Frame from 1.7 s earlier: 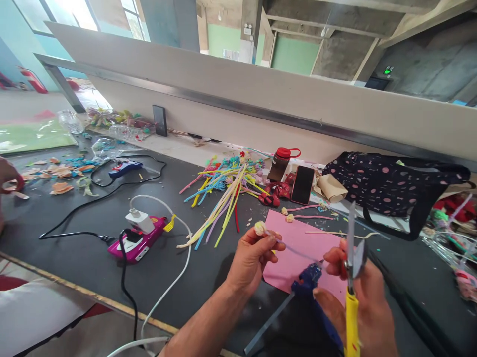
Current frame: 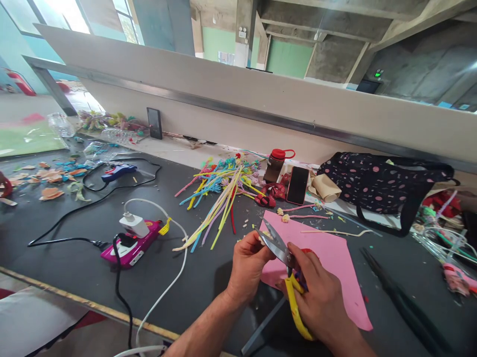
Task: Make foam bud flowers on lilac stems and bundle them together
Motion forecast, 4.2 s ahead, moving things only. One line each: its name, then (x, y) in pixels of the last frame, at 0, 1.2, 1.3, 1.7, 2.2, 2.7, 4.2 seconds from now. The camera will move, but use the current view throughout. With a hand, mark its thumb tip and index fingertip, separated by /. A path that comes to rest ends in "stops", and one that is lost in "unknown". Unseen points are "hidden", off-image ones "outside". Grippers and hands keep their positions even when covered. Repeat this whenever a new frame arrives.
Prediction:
left hand: (277, 246)/(270, 247) (278, 247)/(271, 247) (277, 246)/(271, 246) (277, 245)/(272, 246) (277, 245)/(274, 242) (279, 245)/(277, 244) (281, 247)/(280, 246)

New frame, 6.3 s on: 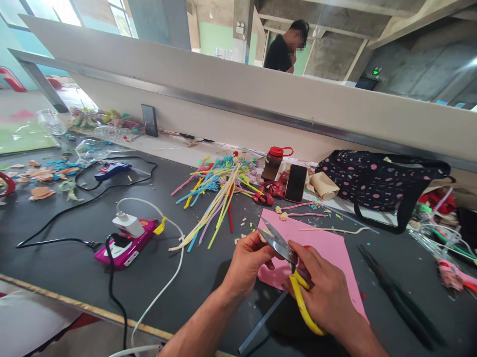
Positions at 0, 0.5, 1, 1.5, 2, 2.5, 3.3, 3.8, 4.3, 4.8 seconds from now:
scissors with yellow and red handles: (293, 264) (293, 264) (293, 264) (295, 264) (298, 263) (305, 261) (293, 259) stops
cream foam bud on lilac stem: (268, 244) (268, 244) (268, 243) (290, 273) (287, 260) (289, 278) (293, 280) stops
left hand: (280, 248)/(279, 246) (280, 248)/(279, 247) (279, 246)/(279, 245) (274, 240)/(276, 246) stops

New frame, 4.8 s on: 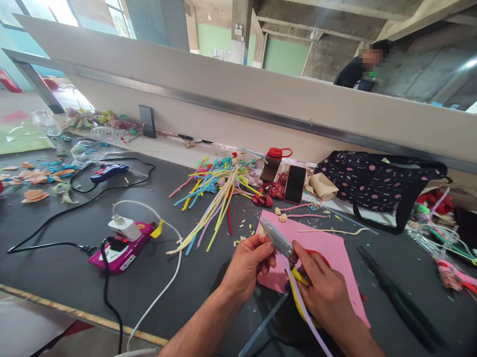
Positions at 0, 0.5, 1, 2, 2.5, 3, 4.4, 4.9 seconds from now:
scissors with yellow and red handles: (294, 262) (298, 261) (310, 264) (303, 271) (320, 261) (313, 270) (305, 269) (301, 272)
cream foam bud on lilac stem: (295, 285) (284, 285) (290, 286) (285, 289) (281, 287) stops
left hand: (275, 242)/(274, 249) (274, 243)/(275, 247) (279, 248)/(285, 256) (286, 256)/(285, 258) (284, 254)/(287, 263) (282, 252)/(282, 260) stops
right hand: (296, 273)/(295, 244) (294, 273)/(296, 243) (294, 281)/(292, 248) (286, 282)/(286, 255) (305, 274)/(305, 245) (308, 285)/(309, 250) (299, 283)/(301, 249) (297, 285)/(298, 252)

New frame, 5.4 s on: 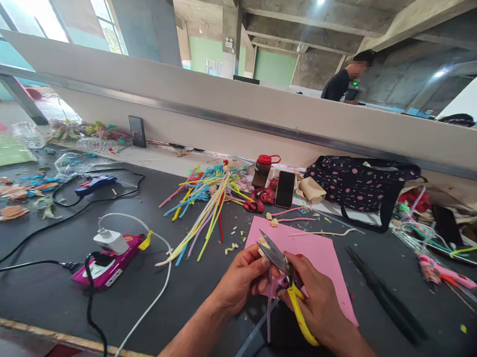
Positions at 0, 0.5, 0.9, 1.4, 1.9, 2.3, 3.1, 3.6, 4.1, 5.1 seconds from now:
scissors with yellow and red handles: (290, 277) (290, 276) (315, 266) (314, 267) (303, 274) (301, 276) (302, 277) (310, 280) (316, 285) (319, 290)
cream foam bud on lilac stem: (270, 291) (271, 291) (269, 294) (269, 296) (265, 292) (261, 294) (254, 295) (252, 297) (255, 300) (256, 307)
left hand: (270, 259)/(271, 265) (270, 258)/(271, 263) (269, 258)/(272, 260) (267, 259)/(266, 265) (267, 258)/(265, 265) (267, 259)/(265, 264) (270, 262)/(265, 262) (273, 264)/(266, 263) (279, 272)/(274, 272) (285, 279)/(280, 276)
right hand: (288, 291)/(286, 258) (290, 289)/(286, 258) (307, 277)/(308, 250) (306, 277)/(303, 255) (295, 282)/(295, 258) (292, 287)/(292, 260) (295, 291)/(295, 261) (306, 298)/(301, 264) (314, 304)/(309, 268) (319, 309)/(311, 273)

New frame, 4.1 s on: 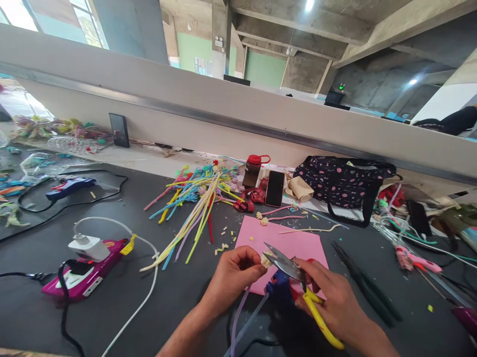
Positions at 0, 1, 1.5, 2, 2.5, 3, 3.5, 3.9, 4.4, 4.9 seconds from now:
scissors with yellow and red handles: (303, 280) (308, 286) (309, 285) (309, 286) (309, 287) (311, 287) (310, 284) (311, 284) (320, 269) (319, 268)
left hand: (267, 269)/(262, 270) (272, 276)/(267, 273) (272, 277)/(266, 274) (273, 279)/(268, 274) (273, 279)/(269, 276) (273, 278)/(269, 276) (274, 279)/(270, 276) (273, 279)/(270, 275) (268, 274)/(262, 274) (254, 255)/(254, 265)
right hand: (300, 298)/(295, 264) (305, 302)/(298, 268) (308, 303)/(298, 268) (304, 305)/(298, 268) (306, 303)/(298, 269) (307, 301)/(299, 267) (306, 298)/(300, 265) (307, 298)/(300, 267) (312, 286)/(311, 256) (315, 279)/(316, 257)

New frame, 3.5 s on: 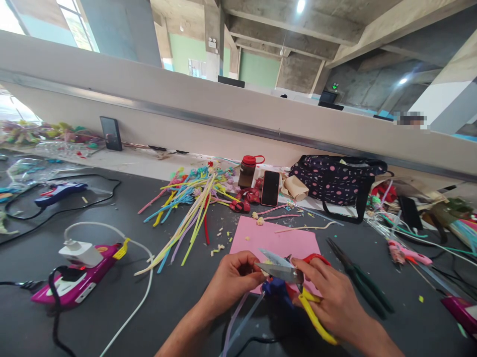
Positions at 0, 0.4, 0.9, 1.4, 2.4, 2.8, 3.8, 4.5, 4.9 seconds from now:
scissors with yellow and red handles: (300, 280) (300, 280) (309, 265) (310, 264) (325, 271) (322, 271) (314, 295) stops
cream foam bud on lilac stem: (240, 303) (240, 304) (240, 301) (239, 295) (240, 289) (238, 287) (233, 278) (216, 263) (203, 275)
left hand: (268, 277)/(264, 274) (268, 277)/(264, 274) (262, 273)/(257, 273) (248, 255)/(248, 264) (244, 247)/(250, 254) (239, 242)/(245, 249) (230, 235)/(235, 240) (203, 228)/(207, 227) (193, 230)/(197, 232)
right hand: (300, 295)/(294, 263) (301, 295)/(294, 264) (306, 282)/(305, 253) (310, 276)/(310, 254) (331, 281)/(327, 263) (333, 278)/(327, 263) (267, 220)/(267, 214) (241, 240)/(238, 239) (237, 241)/(233, 241)

